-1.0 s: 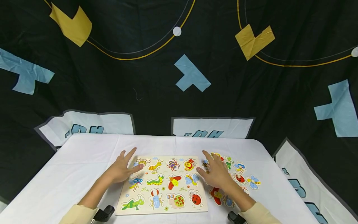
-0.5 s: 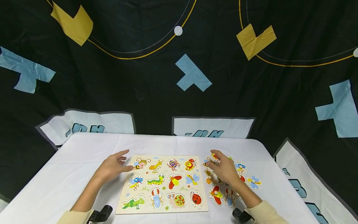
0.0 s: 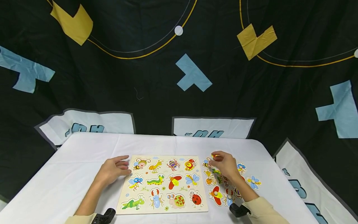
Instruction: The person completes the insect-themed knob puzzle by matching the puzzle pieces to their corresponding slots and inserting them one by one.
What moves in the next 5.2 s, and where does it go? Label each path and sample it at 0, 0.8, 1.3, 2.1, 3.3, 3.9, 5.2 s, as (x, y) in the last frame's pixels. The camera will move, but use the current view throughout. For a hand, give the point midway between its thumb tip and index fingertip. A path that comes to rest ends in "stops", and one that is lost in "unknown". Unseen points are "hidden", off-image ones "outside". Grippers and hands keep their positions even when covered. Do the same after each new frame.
bee puzzle piece: (210, 164) (210, 164) (210, 163) (209, 163) (200, 157) (181, 155) (148, 159)
right hand: (206, 157) (205, 160) (204, 161) (204, 162) (194, 156) (176, 154) (143, 159)

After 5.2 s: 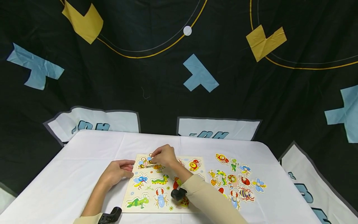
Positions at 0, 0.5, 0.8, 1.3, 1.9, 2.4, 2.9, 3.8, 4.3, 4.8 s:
bee puzzle piece: (153, 159) (146, 160) stops
right hand: (148, 158) (141, 160) (140, 161) (140, 162) (139, 162) (145, 158) (159, 157) (183, 157) (197, 162) (206, 172)

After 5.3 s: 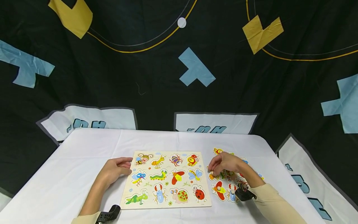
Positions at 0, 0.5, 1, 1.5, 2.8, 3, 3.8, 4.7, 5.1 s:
orange ant puzzle piece: (213, 174) (213, 174) (212, 174) (212, 173) (198, 166) (194, 164) (176, 161) (162, 161) (158, 161)
right hand: (207, 171) (208, 174) (208, 174) (207, 173) (193, 164) (189, 162) (170, 158) (157, 159) (154, 159)

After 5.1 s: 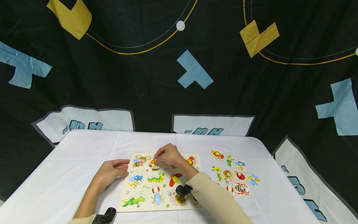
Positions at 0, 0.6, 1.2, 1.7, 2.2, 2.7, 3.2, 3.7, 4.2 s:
right hand: (151, 161) (150, 162) (150, 162) (150, 162) (150, 163) (150, 163) (152, 161) (163, 157) (177, 155)

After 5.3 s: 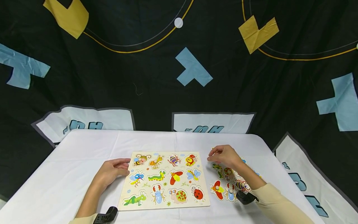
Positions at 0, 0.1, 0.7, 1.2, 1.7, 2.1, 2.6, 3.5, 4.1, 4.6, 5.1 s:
striped spider puzzle piece: (242, 185) (242, 185) (242, 185) (242, 185) (242, 185) (242, 185) (242, 187) (242, 186) (242, 185) (238, 182) (228, 176)
right hand: (204, 157) (206, 157) (217, 160) (225, 170) (231, 178) (234, 183) (236, 185) (236, 185) (237, 184) (231, 180) (221, 174)

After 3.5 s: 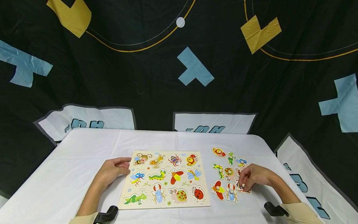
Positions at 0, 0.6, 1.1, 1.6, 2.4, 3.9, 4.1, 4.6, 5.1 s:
striped spider puzzle piece: (243, 187) (243, 186) (239, 182) (228, 176) (217, 171) (196, 161) (194, 161) (187, 160) (181, 160)
right hand: (237, 186) (237, 185) (232, 180) (222, 174) (210, 168) (192, 160) (189, 160) (182, 158) (176, 157)

